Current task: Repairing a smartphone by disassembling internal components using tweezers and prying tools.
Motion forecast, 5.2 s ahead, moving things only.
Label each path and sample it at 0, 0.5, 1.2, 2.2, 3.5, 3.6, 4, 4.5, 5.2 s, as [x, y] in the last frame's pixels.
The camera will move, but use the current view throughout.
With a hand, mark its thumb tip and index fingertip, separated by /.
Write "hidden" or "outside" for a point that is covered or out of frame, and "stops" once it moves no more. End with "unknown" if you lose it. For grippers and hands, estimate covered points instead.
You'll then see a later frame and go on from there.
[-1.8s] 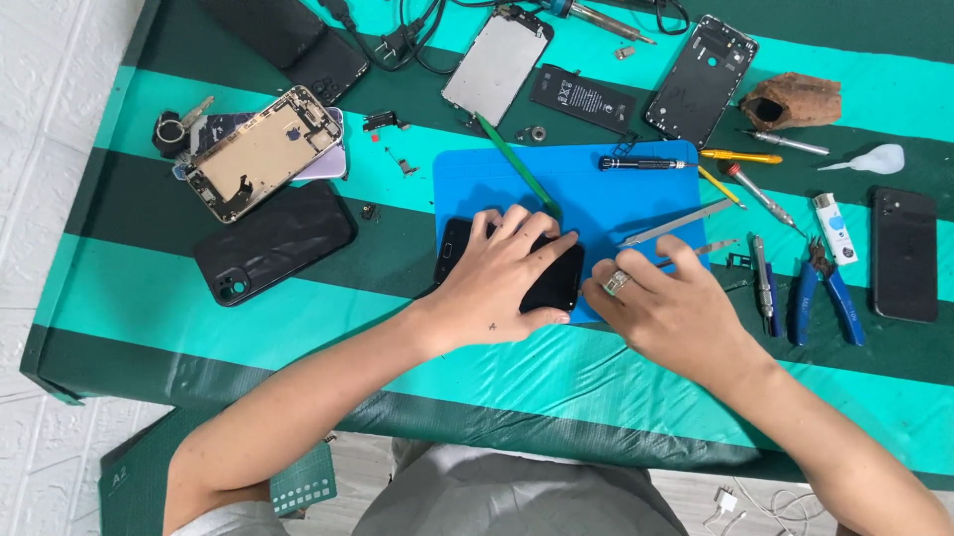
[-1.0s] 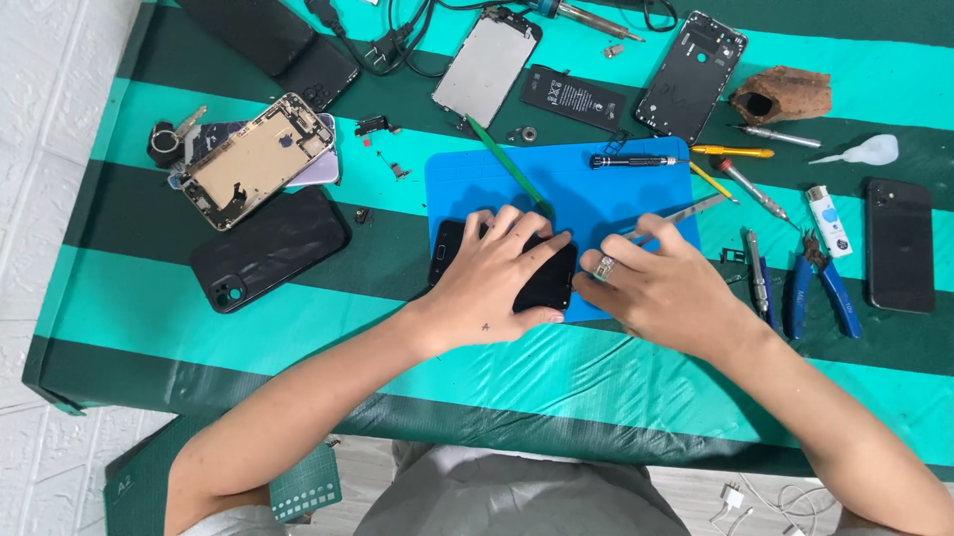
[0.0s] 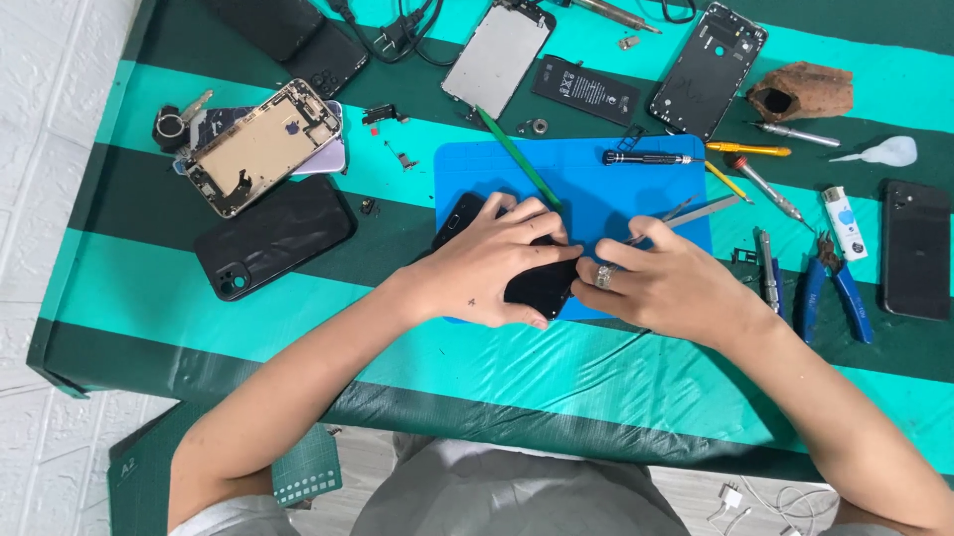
thin metal pry tool: [638, 238] [580, 243] hidden [650, 303] hidden hidden hidden [644, 305] [655, 308]
left hand: [547, 329]/[566, 262] [541, 334]/[544, 263] [540, 326]/[504, 279] [530, 313]/[537, 242] [537, 317]/[545, 245] [537, 317]/[545, 248] [532, 304]/[536, 254] [538, 316]/[544, 247] [542, 316]/[550, 244]
right hand: [586, 282]/[589, 292] [586, 287]/[586, 303] [590, 307]/[599, 313] [632, 298]/[623, 308] [594, 267]/[604, 295] [590, 265]/[593, 300] [570, 278]/[583, 299] [613, 300]/[606, 306] [610, 298]/[590, 291]

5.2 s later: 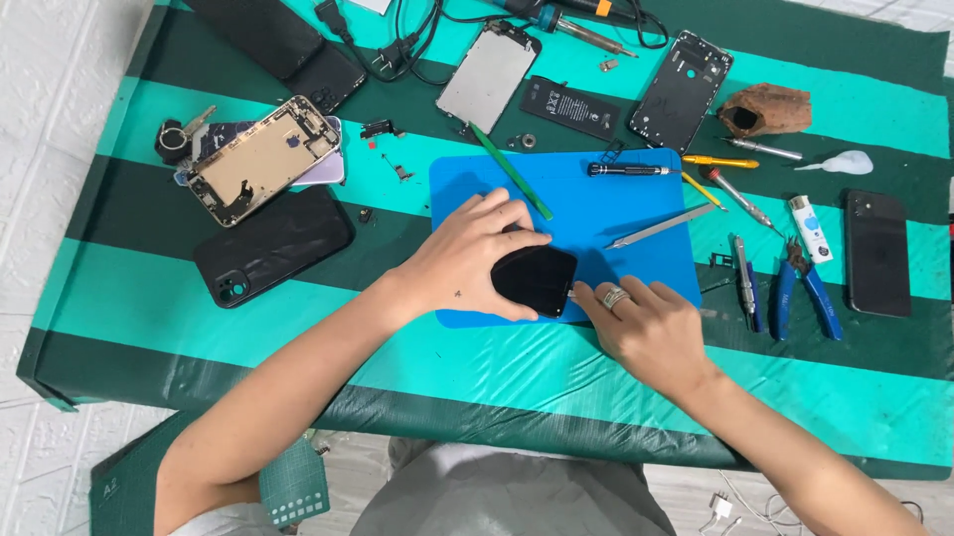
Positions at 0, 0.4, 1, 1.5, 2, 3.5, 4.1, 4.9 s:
black smartphone: [504, 266] [508, 262] [560, 253] [570, 234] [597, 231] [598, 311] stops
thin metal pry tool: [641, 304] [707, 279] [681, 267] stops
left hand: [534, 316]/[541, 247] [541, 307]/[541, 235] [561, 222]/[544, 158] [582, 297]/[537, 165] [589, 315]/[554, 173] [593, 381]/[630, 308] [582, 374]/[633, 309] [605, 388]/[628, 350]
right hand: [599, 299]/[580, 292] [636, 269]/[635, 271] [558, 343]/[574, 261] [575, 324]/[588, 246] [606, 313]/[631, 237] [583, 383]/[616, 285] [585, 386]/[618, 288] [602, 409]/[625, 302]

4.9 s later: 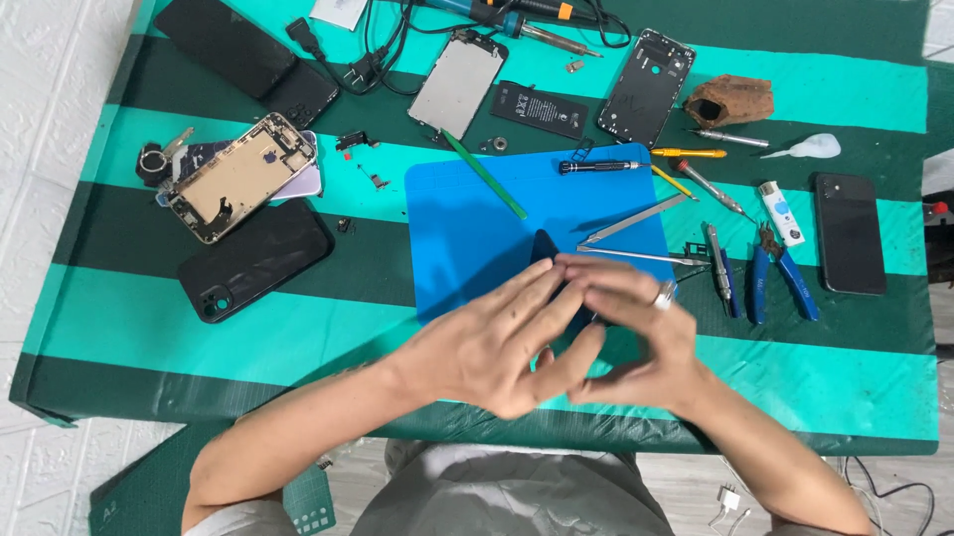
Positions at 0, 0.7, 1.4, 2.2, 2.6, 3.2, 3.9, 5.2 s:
black smartphone: [562, 302] [582, 280] [577, 249] [580, 252] [575, 249] [583, 246] [574, 260] [481, 253]
left hand: [569, 375]/[591, 337] [523, 340]/[538, 256] [554, 326]/[549, 266] [537, 325]/[552, 272] [534, 331]/[556, 231] [538, 333]/[575, 225] [544, 306]/[584, 276] [509, 306]/[535, 238]
right hand: [572, 397]/[585, 291] [611, 335]/[623, 221] [559, 316]/[585, 208] [545, 318]/[574, 220] [542, 313]/[567, 226] [568, 283]/[569, 231] [597, 273]/[587, 233] [683, 209]/[670, 201]

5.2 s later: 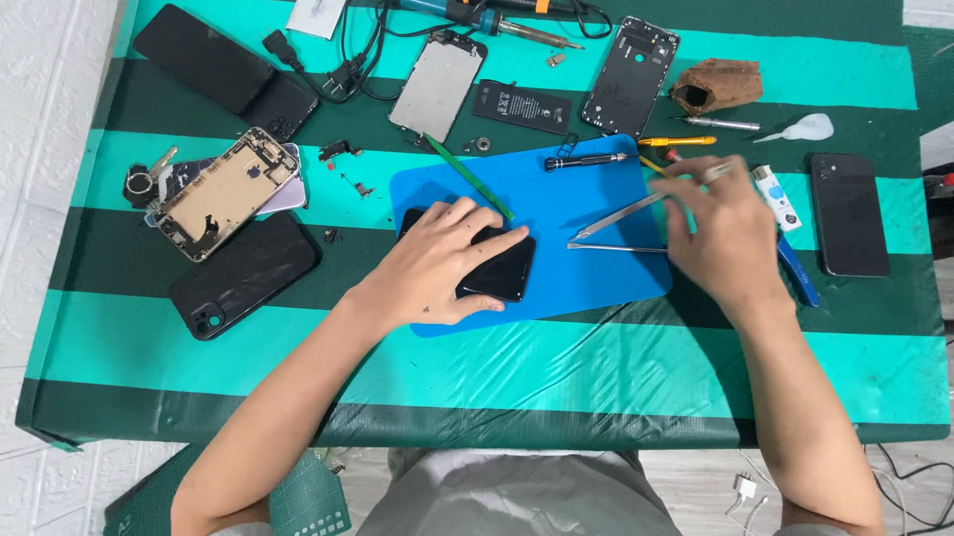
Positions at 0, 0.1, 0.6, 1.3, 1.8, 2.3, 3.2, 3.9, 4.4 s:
green plastic spudger: [468, 177] [468, 177] [463, 172] [604, 255] [596, 265] [596, 261] [603, 253] [589, 246] [581, 263]
left hand: [499, 307]/[521, 238] [501, 307]/[516, 235] [489, 306]/[481, 236] [511, 310]/[517, 243] stops
right hand: [672, 199]/[658, 192] [707, 188]/[698, 176] [488, 204]/[498, 195] [556, 277]/[560, 262] [549, 273]/[556, 268] [550, 259]/[554, 265] [549, 264]/[552, 252] [539, 262]/[536, 263] [538, 278]/[535, 283]

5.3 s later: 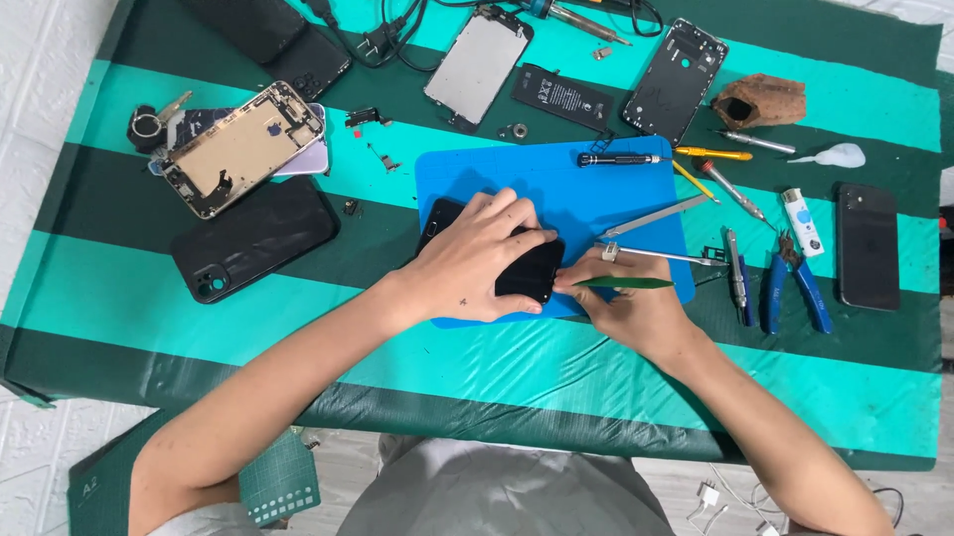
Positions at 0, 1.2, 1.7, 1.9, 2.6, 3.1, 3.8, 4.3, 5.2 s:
green plastic spudger: [614, 281] [635, 260] [629, 276] [629, 273] [632, 270] [625, 261] [622, 255] [631, 259] [623, 304]
left hand: [537, 308]/[544, 242] [528, 303]/[539, 240] [533, 299]/[539, 235] [536, 295]/[541, 230] [538, 292]/[539, 228] [538, 292]/[540, 227] [538, 293]/[539, 226] [538, 289]/[536, 224] [491, 297]/[507, 242]
right hand: [560, 281]/[554, 287] [560, 236]/[584, 262] [559, 253]/[584, 284] [573, 246]/[589, 279] [572, 231]/[590, 270] [573, 239]/[588, 270] [577, 240]/[586, 266] [583, 244]/[592, 272] [552, 259]/[580, 294]

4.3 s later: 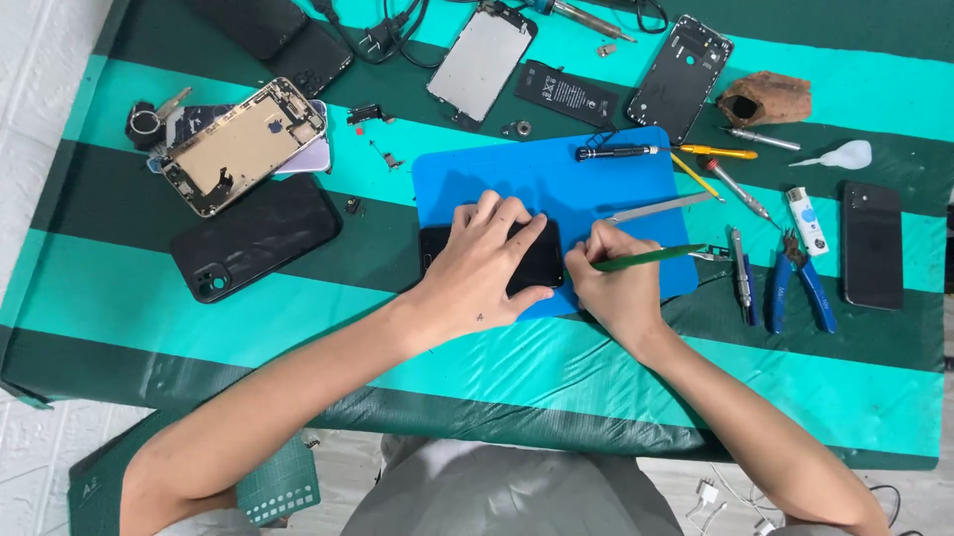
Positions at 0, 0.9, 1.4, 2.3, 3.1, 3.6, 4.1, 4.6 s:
black smartphone: [490, 258] [484, 262] [493, 275] [491, 274] [492, 284] [489, 290] [498, 300] [504, 303]
green plastic spudger: [637, 259] [629, 304] [642, 259] [636, 254] [635, 261] [637, 254] [638, 259] [649, 255]
left hand: [543, 289]/[541, 224] [495, 298]/[512, 243] [502, 306]/[518, 244] [504, 301]/[521, 239] [521, 302]/[511, 246] [457, 372]/[483, 293] [495, 382]/[492, 313] [496, 384]/[531, 261]
right hand: [587, 244]/[596, 272] [557, 259]/[585, 295] [561, 226]/[588, 274] [574, 236]/[585, 273] [582, 238]/[587, 275] [577, 241]/[582, 277] [575, 237]/[579, 274] [574, 239]/[591, 261]

